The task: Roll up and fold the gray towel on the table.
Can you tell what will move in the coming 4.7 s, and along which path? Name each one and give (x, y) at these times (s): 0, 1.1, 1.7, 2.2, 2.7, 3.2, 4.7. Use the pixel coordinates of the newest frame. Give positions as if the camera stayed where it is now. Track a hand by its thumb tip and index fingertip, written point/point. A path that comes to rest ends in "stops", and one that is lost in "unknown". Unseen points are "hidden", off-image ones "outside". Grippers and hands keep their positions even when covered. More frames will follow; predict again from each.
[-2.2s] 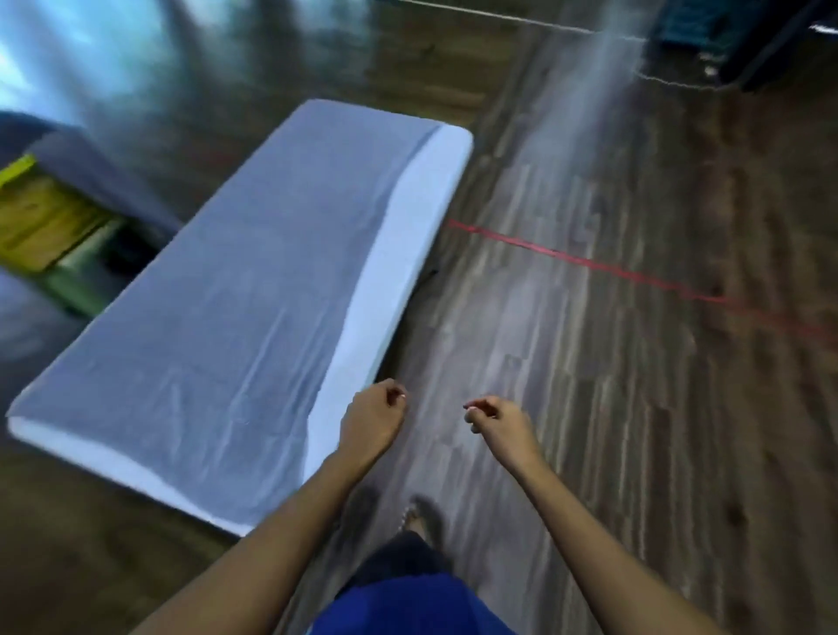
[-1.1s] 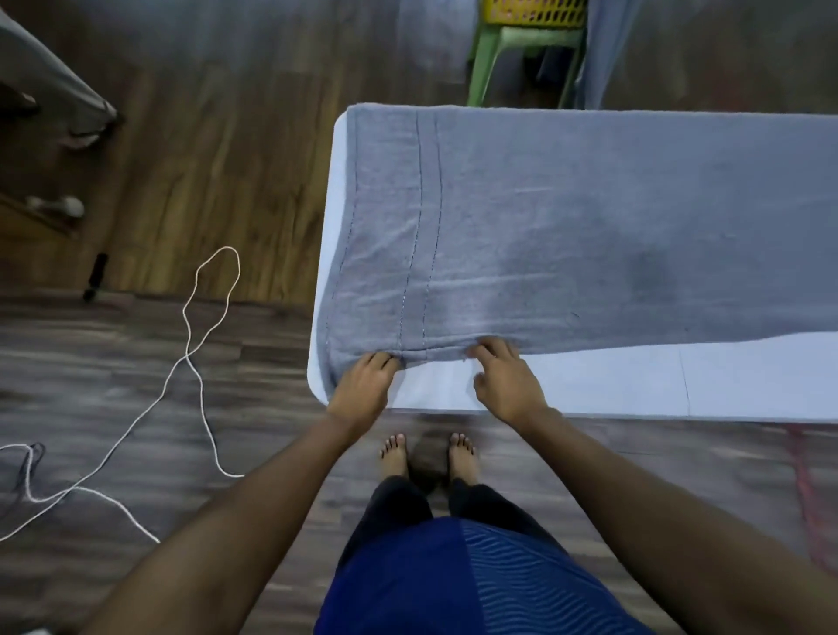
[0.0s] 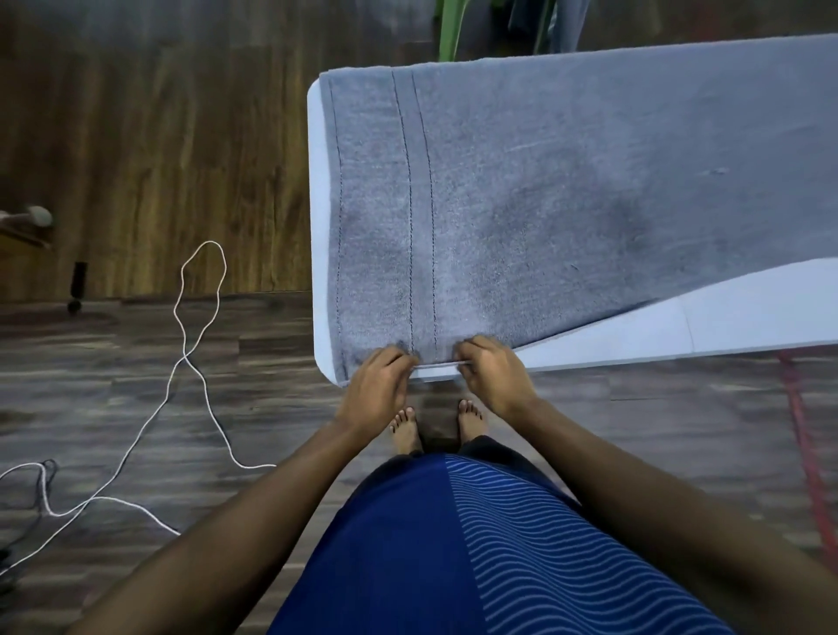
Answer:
gray towel: (602, 190) (705, 204) (684, 220) (701, 222) (725, 210) (719, 207) (769, 211)
left hand: (407, 371)/(416, 362) (496, 408)/(504, 391) (600, 406)/(608, 380) (592, 403)/(609, 389) (710, 396)/(712, 371) (724, 392)/(737, 379) outside
right hand: (464, 370)/(458, 361) (599, 365)/(590, 351) (633, 396)/(621, 385) (700, 366)/(689, 354) (740, 390)/(735, 385) (811, 347)/(802, 339) outside

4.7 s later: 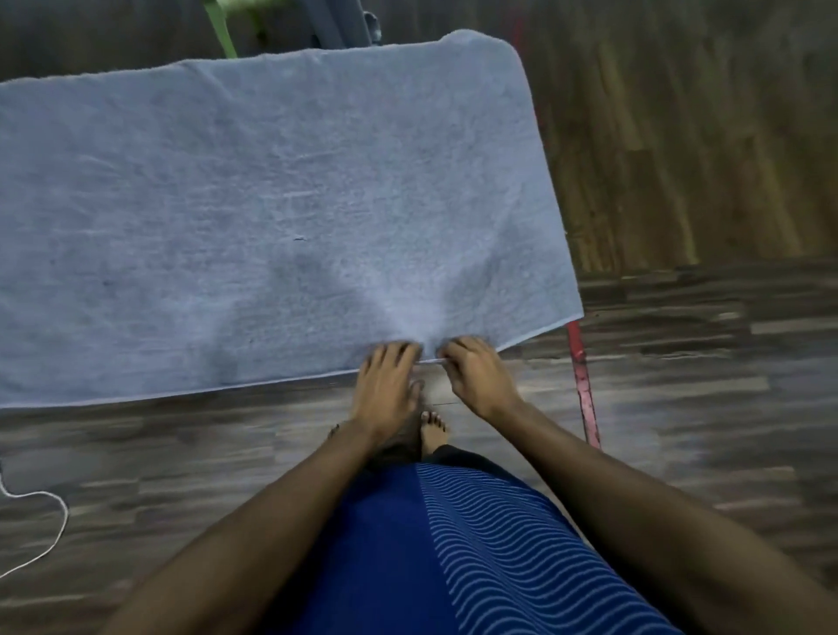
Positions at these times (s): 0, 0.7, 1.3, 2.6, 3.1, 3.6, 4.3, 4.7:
gray towel: (268, 216) (283, 214) (270, 215) (95, 222) (95, 222) (95, 222) (107, 197) (109, 190)
left hand: (416, 388)/(418, 351) (434, 363)/(440, 359) (417, 352)/(422, 352) outside outside outside outside outside
right hand: (449, 366)/(442, 358) (532, 350)/(526, 346) (514, 347)/(508, 341) outside outside outside outside outside

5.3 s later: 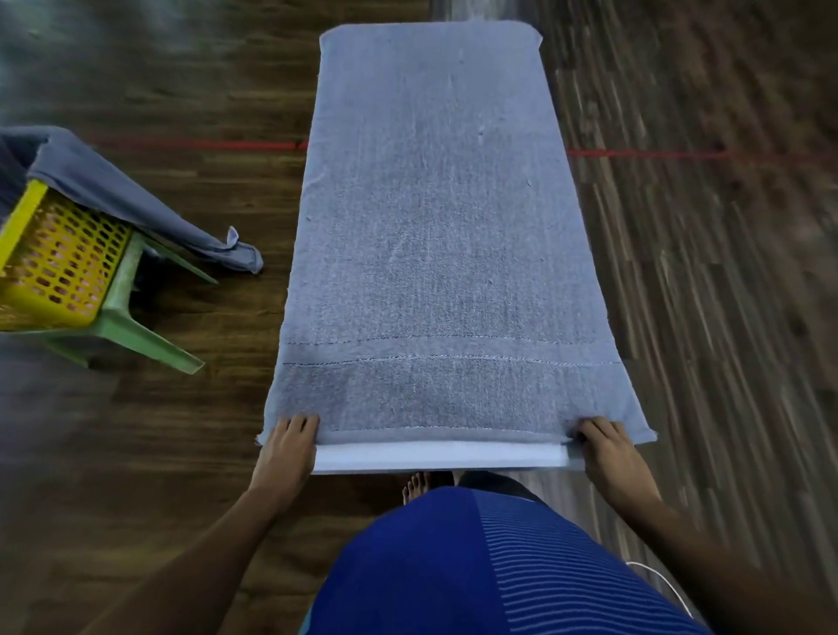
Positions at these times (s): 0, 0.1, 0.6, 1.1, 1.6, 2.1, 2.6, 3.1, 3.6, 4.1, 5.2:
left hand: (306, 459)/(313, 438) (311, 451)/(317, 434) (290, 444)/(299, 434) (302, 429)/(309, 412) (301, 442)/(306, 418) (304, 422)/(306, 428) (307, 439)/(310, 416) (307, 420)/(306, 426) (312, 431)/(315, 409) (311, 395)/(311, 396) (309, 392)/(316, 387)
right hand: (592, 455)/(576, 440) (596, 451)/(578, 436) (597, 433)/(583, 428) (592, 437)/(577, 421) (576, 429)/(572, 412) (580, 429)/(576, 427) (578, 442)/(571, 415) (575, 409)/(571, 409) (572, 437)/(563, 411) (568, 394)/(566, 391) (572, 407)/(562, 393)

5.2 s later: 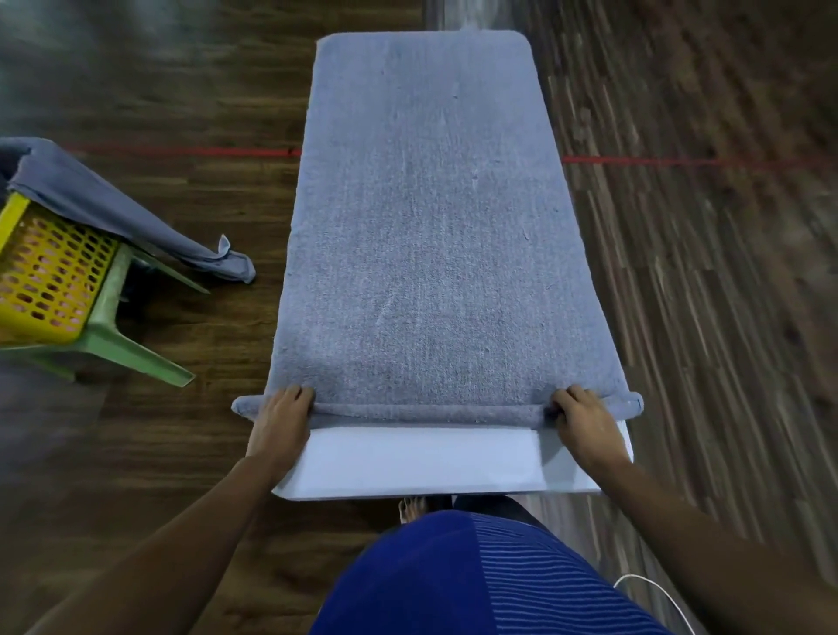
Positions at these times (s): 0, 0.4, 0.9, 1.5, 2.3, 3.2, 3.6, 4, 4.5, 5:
left hand: (300, 415)/(308, 410) (300, 425)/(312, 409) (303, 407)/(307, 399) (317, 404)/(316, 413) (313, 408)/(318, 401) (316, 405)/(319, 403) (312, 390)/(318, 384) (311, 403)/(318, 384) (311, 383)/(318, 376) (319, 386)/(315, 393)
right hand: (571, 428)/(561, 413) (562, 429)/(553, 413) (568, 411)/(559, 400) (554, 407)/(554, 404) (551, 409)/(548, 395) (552, 404)/(549, 395) (557, 390)/(554, 387) (548, 401)/(542, 384) (561, 393)/(549, 375) (549, 389)/(555, 376)

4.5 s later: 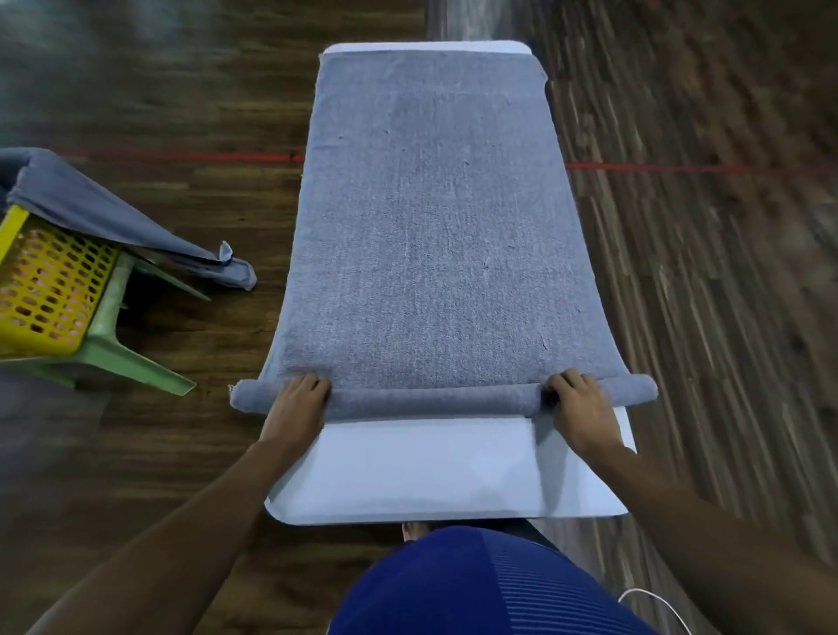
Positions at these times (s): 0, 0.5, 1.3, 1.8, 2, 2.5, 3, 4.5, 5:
gray towel: (439, 236) (438, 249) (440, 255) (440, 252) (441, 253) (441, 260) (440, 267) (442, 268) (444, 289)
left hand: (314, 406)/(321, 399) (322, 410)/(319, 417) (321, 405)/(321, 406) (318, 419)/(323, 400) (326, 406)/(326, 403) (320, 402)/(325, 392) stops
right hand: (569, 416)/(557, 398) (557, 413)/(562, 399) (562, 404)/(560, 392) (562, 422)/(553, 402) (555, 409)/(552, 397) (563, 416)/(556, 397) (549, 397)/(548, 382) (550, 399)/(547, 379) (559, 406)/(556, 394)

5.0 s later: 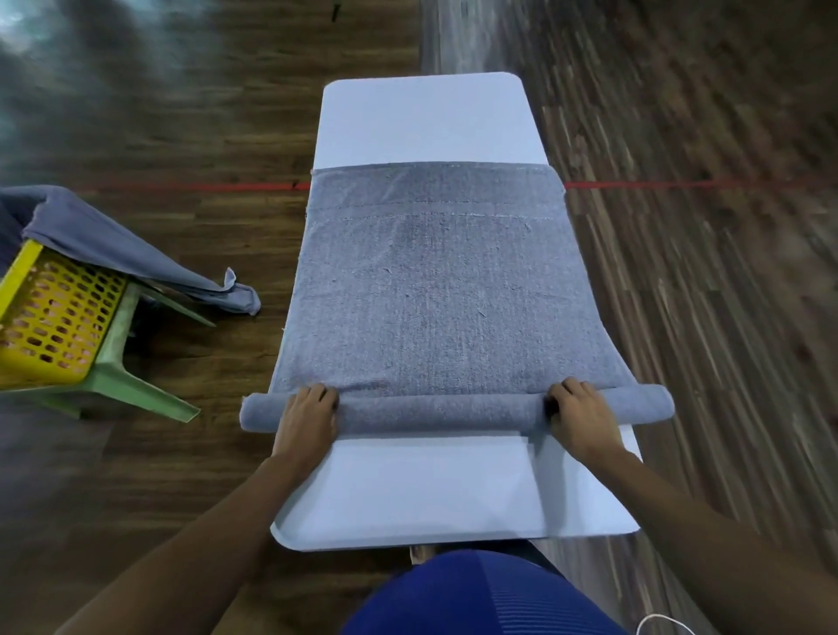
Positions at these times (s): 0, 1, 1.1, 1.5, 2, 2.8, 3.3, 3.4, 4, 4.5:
gray towel: (445, 308) (445, 317) (447, 318) (446, 336) (448, 336) (448, 356) (452, 373) (452, 373) (453, 379) (453, 388)
left hand: (329, 415)/(331, 407) (326, 445)/(332, 413) (325, 437)/(330, 411) (331, 412)/(330, 407) (339, 429)/(340, 414) (344, 455)/(346, 423) (346, 426)/(344, 420) (350, 448)/(346, 418) (337, 412)/(334, 400) (344, 438)/(342, 419)
right hand: (563, 422)/(559, 410) (556, 453)/(551, 416) (556, 432)/(551, 406) (555, 428)/(557, 408) (543, 428)/(547, 406) (552, 447)/(548, 418) (547, 422)/(550, 418) (545, 449)/(546, 420) (549, 425)/(549, 410) (542, 423)/(543, 406)

